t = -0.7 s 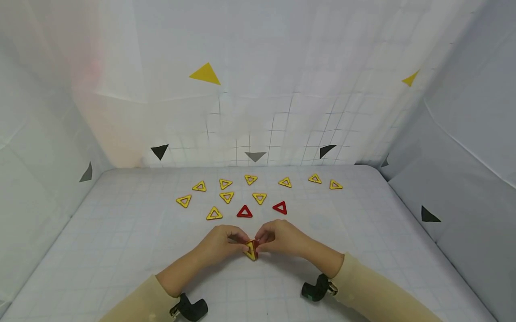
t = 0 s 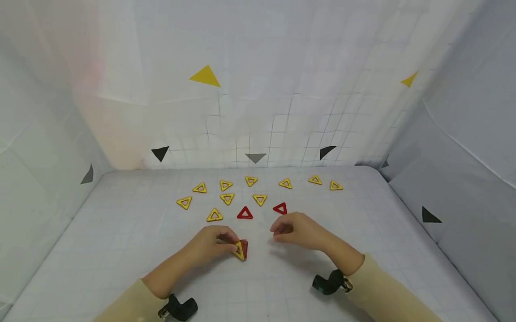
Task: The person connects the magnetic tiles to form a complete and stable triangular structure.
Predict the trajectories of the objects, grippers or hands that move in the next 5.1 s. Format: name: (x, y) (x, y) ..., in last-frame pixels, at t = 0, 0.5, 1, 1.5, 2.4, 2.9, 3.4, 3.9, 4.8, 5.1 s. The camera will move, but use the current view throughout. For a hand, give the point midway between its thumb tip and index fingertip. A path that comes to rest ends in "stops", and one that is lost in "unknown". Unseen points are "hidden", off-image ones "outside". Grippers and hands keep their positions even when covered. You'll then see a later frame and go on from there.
yellow and red magnetic tile pyramid: (241, 250) (219, 240) (191, 227) (171, 219) (155, 212) (153, 211) stops
yellow triangular magnetic tile: (335, 186) (335, 186) (335, 186) (335, 186) (335, 185) (335, 184) (335, 185) (334, 189) (330, 197) (327, 200)
left hand: (243, 247) (221, 237) (193, 225) (172, 218) (155, 212) (153, 211) (153, 210) (152, 208) (188, 199) (195, 199)
right hand: (278, 237) (300, 220) (316, 205) (330, 192) (339, 183) (340, 184) (340, 186) (339, 190) (334, 199) (331, 202)

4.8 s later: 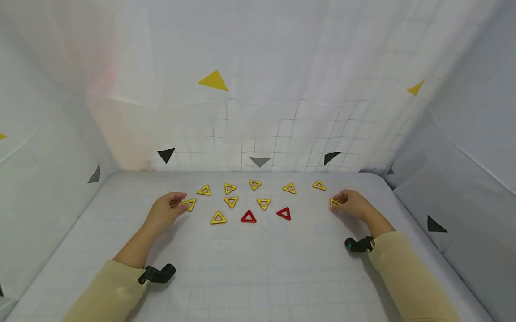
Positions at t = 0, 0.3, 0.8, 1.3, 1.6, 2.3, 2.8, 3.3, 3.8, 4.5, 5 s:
yellow triangular magnetic tile: (335, 203) (332, 206) (329, 210) (322, 219) (317, 225) (298, 239) (284, 245) (276, 248) (275, 249) (269, 251) (268, 252)
yellow triangular magnetic tile: (189, 205) (190, 203) (190, 206) (193, 215) (194, 223) (213, 243) (232, 250) (246, 252) (252, 252) (255, 253) (258, 253)
left hand: (192, 201) (200, 201) (200, 205) (203, 214) (204, 225) (221, 246) (240, 251) (255, 255) (259, 254) (262, 255) (263, 254)
right hand: (338, 205) (335, 208) (331, 214) (325, 221) (320, 227) (301, 242) (286, 249) (278, 253) (277, 252) (273, 253) (272, 255)

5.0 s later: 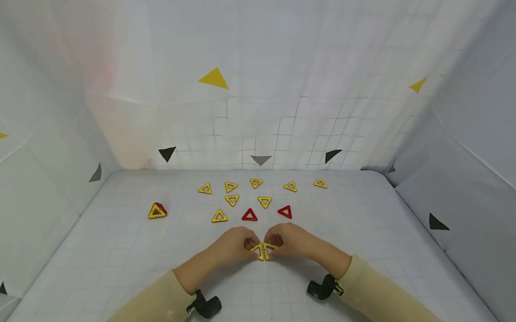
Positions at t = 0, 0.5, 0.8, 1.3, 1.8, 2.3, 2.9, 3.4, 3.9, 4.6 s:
yellow triangular magnetic tile: (219, 216) (219, 216) (219, 216) (219, 216) (219, 216) (220, 217) (220, 216) (220, 218) (225, 229) (236, 240)
left hand: (264, 252) (264, 252) (264, 252) (263, 252) (249, 239) (230, 222) (225, 213) (226, 217) (232, 229) (241, 241)

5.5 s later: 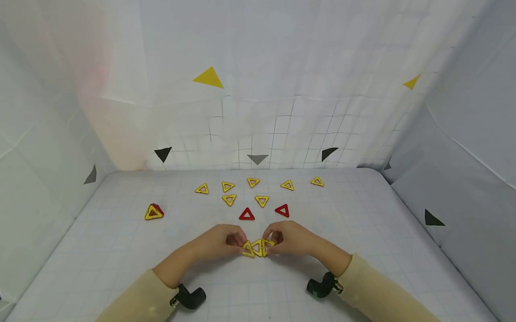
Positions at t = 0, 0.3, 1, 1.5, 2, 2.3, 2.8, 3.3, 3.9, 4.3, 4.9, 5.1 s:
yellow triangular magnetic tile: (267, 246) (266, 246) (264, 247) (263, 247) (261, 248) (260, 249) stops
left hand: (249, 249) (254, 248) (256, 248) stops

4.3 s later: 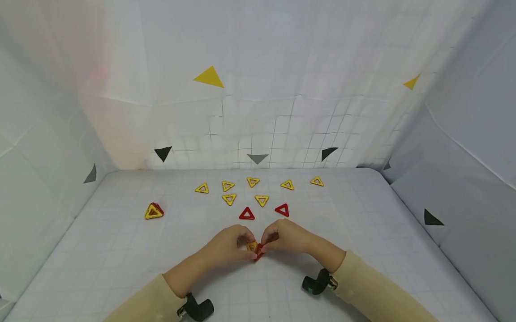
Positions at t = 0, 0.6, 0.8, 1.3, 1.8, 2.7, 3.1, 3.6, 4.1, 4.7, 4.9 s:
right hand: (267, 250) (268, 250) (267, 250) (267, 251) (266, 252) (297, 212) (310, 191) (321, 182) (324, 179) (322, 183) (321, 186)

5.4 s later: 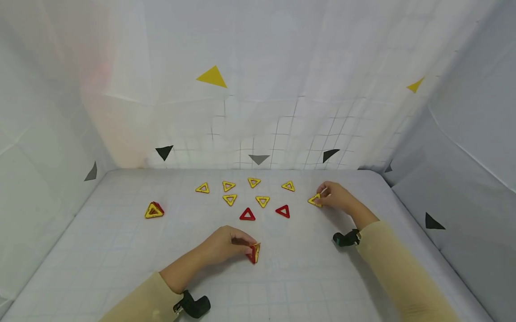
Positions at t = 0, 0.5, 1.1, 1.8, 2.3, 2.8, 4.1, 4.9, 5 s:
yellow triangular magnetic tile: (315, 200) (306, 211) (291, 227) (276, 241) (270, 245) (267, 245) (262, 245) stops
right hand: (321, 198) (311, 210) (298, 226) (283, 241) (277, 246) (275, 246) (267, 247) stops

